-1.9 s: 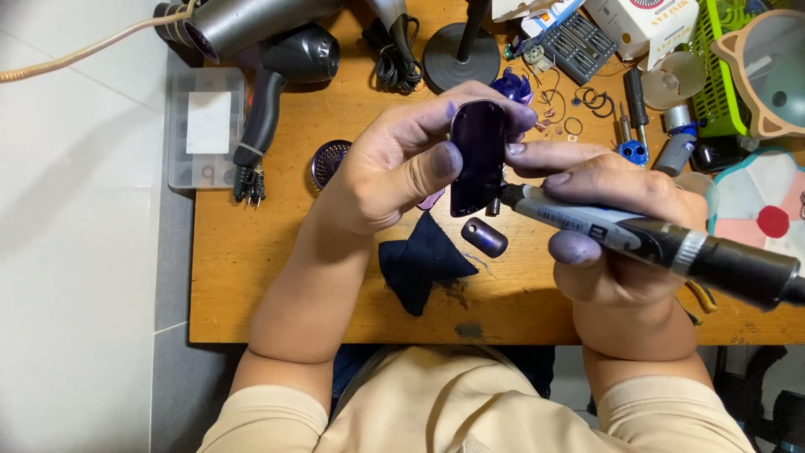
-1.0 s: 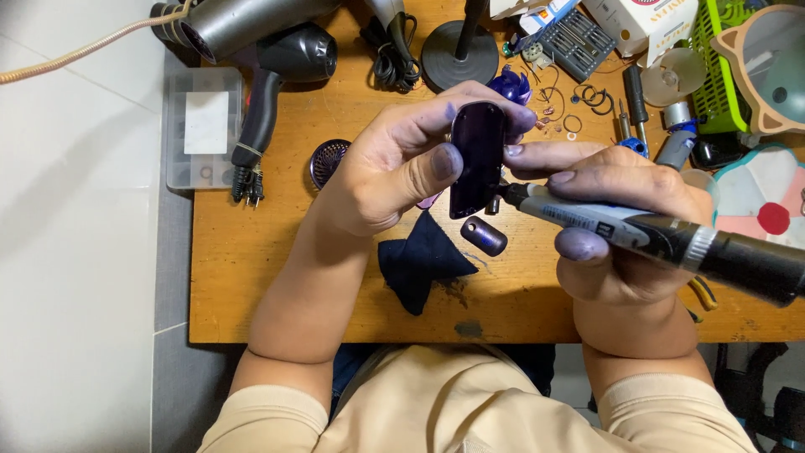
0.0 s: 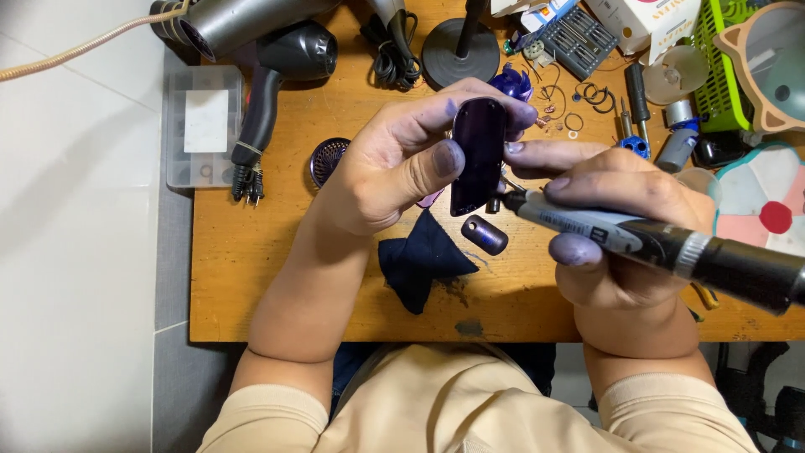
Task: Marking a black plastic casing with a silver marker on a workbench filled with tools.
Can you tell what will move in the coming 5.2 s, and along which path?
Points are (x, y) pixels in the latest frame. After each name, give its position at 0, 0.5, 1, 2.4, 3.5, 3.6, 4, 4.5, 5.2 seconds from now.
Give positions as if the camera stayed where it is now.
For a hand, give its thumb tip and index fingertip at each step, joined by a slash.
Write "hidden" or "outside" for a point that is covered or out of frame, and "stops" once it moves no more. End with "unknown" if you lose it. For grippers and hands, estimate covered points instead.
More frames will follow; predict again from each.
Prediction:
dark purple-black plastic casing: (478, 155) (478, 156) (471, 165) (465, 210) (464, 207) stops
black and silver marker: (654, 245) (657, 247) (718, 133) (584, 231) (573, 237) (574, 239) (571, 239) (567, 241) (557, 239)
left hand: (452, 152)/(524, 117) (451, 153)/(525, 119) (452, 161)/(509, 115) (449, 202)/(472, 174) (447, 199)/(469, 171) (447, 199)/(467, 169) (447, 199)/(468, 169) (445, 196)/(466, 167) (444, 197)/(462, 165)
right hand: (572, 243)/(562, 188) (583, 252)/(573, 191) (743, 182)/(737, 101) (536, 232)/(534, 206) (527, 242)/(523, 213) (526, 245)/(520, 217) (525, 240)/(522, 213) (523, 242)/(519, 217) (518, 243)/(509, 218)

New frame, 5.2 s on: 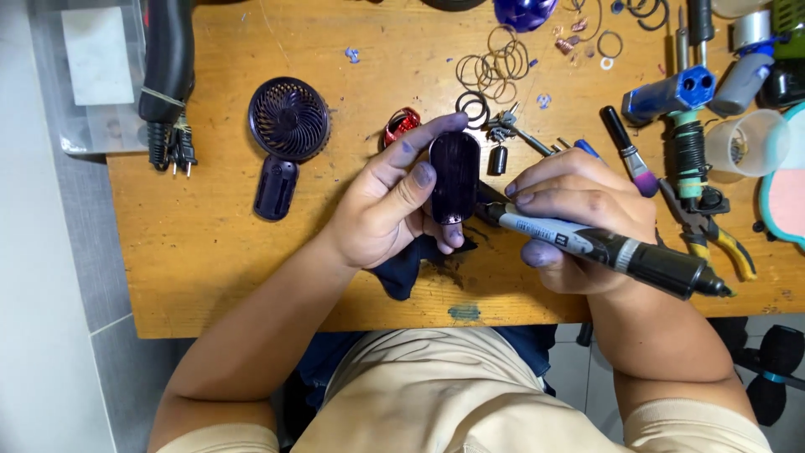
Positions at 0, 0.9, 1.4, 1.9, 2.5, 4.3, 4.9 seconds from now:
dark purple-black plastic casing: (454, 177) (450, 180) (458, 188) (469, 192) (450, 164) (474, 198) (464, 165)
black and silver marker: (594, 245) (536, 196) (538, 197) (551, 196) (624, 225) hidden (719, 154)
left hand: (431, 173)/(456, 121) (423, 171)/(456, 122) (432, 176)/(462, 126) (465, 253)/(466, 131) (466, 217)/(427, 100) (483, 242)/(466, 137) (474, 219)/(438, 120)
right hand: (536, 252)/(523, 206) (477, 245)/(513, 169) (470, 234)/(507, 164) (485, 234)/(518, 159) (562, 229)/(554, 165) unknown

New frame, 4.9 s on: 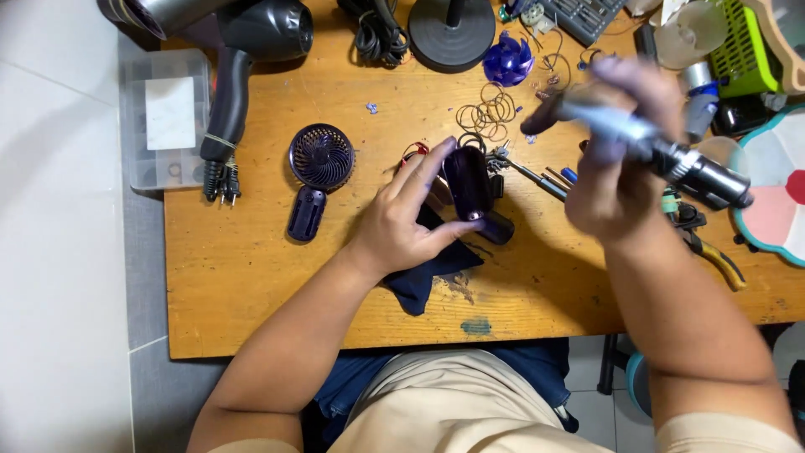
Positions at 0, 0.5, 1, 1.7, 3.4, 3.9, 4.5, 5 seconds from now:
dark purple-black plastic casing: (468, 182) (472, 184) (478, 192) (480, 195) (483, 193) (474, 185) (477, 195) (478, 195)
black and silver marker: (648, 145) (621, 202) (614, 217) (614, 212) outside (610, 205) (615, 221) (608, 221)
left hand: (479, 230)/(446, 146) (480, 227)/(455, 144) (481, 233)/(461, 155) (482, 237)/(463, 157) (487, 237)/(468, 150) (480, 227)/(456, 147) (480, 239)/(462, 157) (482, 239)/(463, 156)
right hand: (617, 137)/(601, 81) (577, 198)/(572, 172) (569, 211)/(573, 183) (576, 208)/(572, 178) (643, 18)/outside (572, 194)/(567, 164) (555, 217)/(557, 193) (548, 216)/(552, 194)

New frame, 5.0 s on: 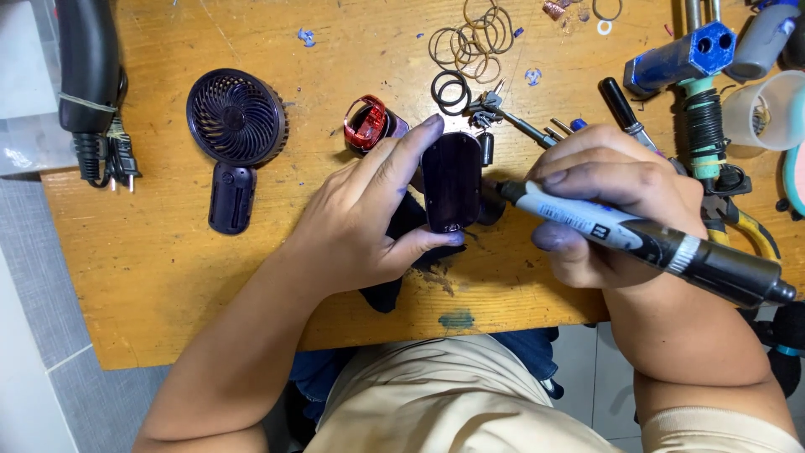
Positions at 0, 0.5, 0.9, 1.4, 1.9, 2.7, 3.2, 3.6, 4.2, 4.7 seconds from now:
dark purple-black plastic casing: (452, 182) (453, 183) (457, 189) (458, 194) (454, 195) (456, 200) stops
black and silver marker: (639, 239) (647, 245) (646, 234) (652, 229) (656, 224) (652, 213) (664, 210) (663, 215) (662, 219) (662, 223)
left hand: (458, 240)/(429, 127) (459, 242)/(431, 129) (461, 244)/(436, 134) (460, 249)/(435, 139) (457, 248)/(430, 140) (454, 253)/(434, 144) stops
right hand: (549, 226)/(557, 190) (555, 228)/(560, 191) (553, 223)/(563, 181) (558, 224)/(558, 184) (559, 224)/(557, 182) (556, 223)/(551, 180) (579, 216)/(575, 167) (580, 218)/(574, 165) (580, 223)/(571, 172) (581, 228)/(569, 178)

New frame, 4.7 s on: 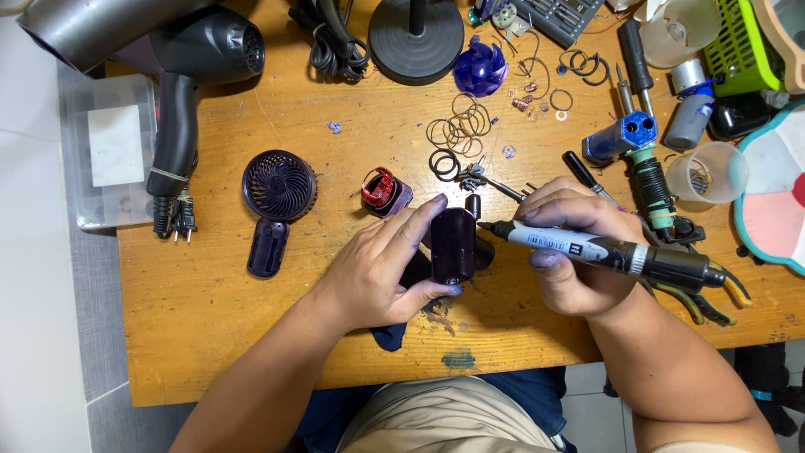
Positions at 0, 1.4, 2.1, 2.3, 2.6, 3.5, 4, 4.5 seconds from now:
dark purple-black plastic casing: (453, 245) (456, 248) (461, 253) (460, 253) (460, 255) (462, 258) stops
left hand: (455, 291)/(435, 201) (459, 292)/(439, 204) (460, 295)/(446, 212) (462, 296)/(446, 212) (460, 296)/(447, 212) (460, 300)/(450, 216) stops

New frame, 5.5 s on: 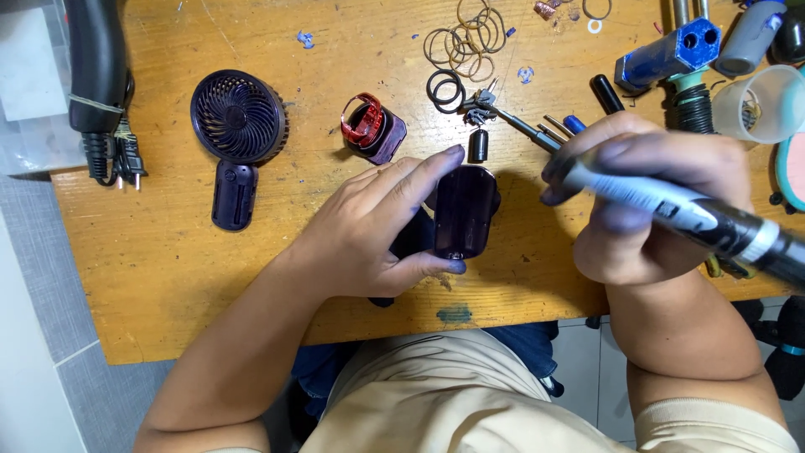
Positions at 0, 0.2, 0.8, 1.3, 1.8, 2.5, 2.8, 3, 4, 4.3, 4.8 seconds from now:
dark purple-black plastic casing: (465, 211) (456, 210) (464, 231) (477, 252) (497, 210) (474, 210) (459, 212) (457, 203) (406, 175) (413, 186) (418, 187)
black and silver marker: (686, 214) (624, 179) (554, 173) (535, 184) (586, 166) (574, 194) (579, 190) (575, 192) (626, 264) (613, 277) (604, 284)
left hand: (459, 265)/(448, 152) (453, 270)/(438, 145) (458, 296)/(454, 157) (465, 314)/(468, 177) (461, 312)/(445, 156) (459, 251)/(459, 175) (460, 247)/(455, 177) (452, 243)/(447, 166) (408, 222)/(403, 134) (419, 237)/(406, 146) (421, 239)/(410, 147)
right hand: (611, 207)/(612, 161) (572, 164)/(573, 126) (517, 231)/(504, 155) (517, 253)/(499, 170) (523, 241)/(564, 146) (489, 248)/(565, 183) (492, 247)/(572, 180) (488, 237)/(569, 184) (570, 250)/(578, 199) (547, 259)/(549, 216) (541, 266)/(538, 221)

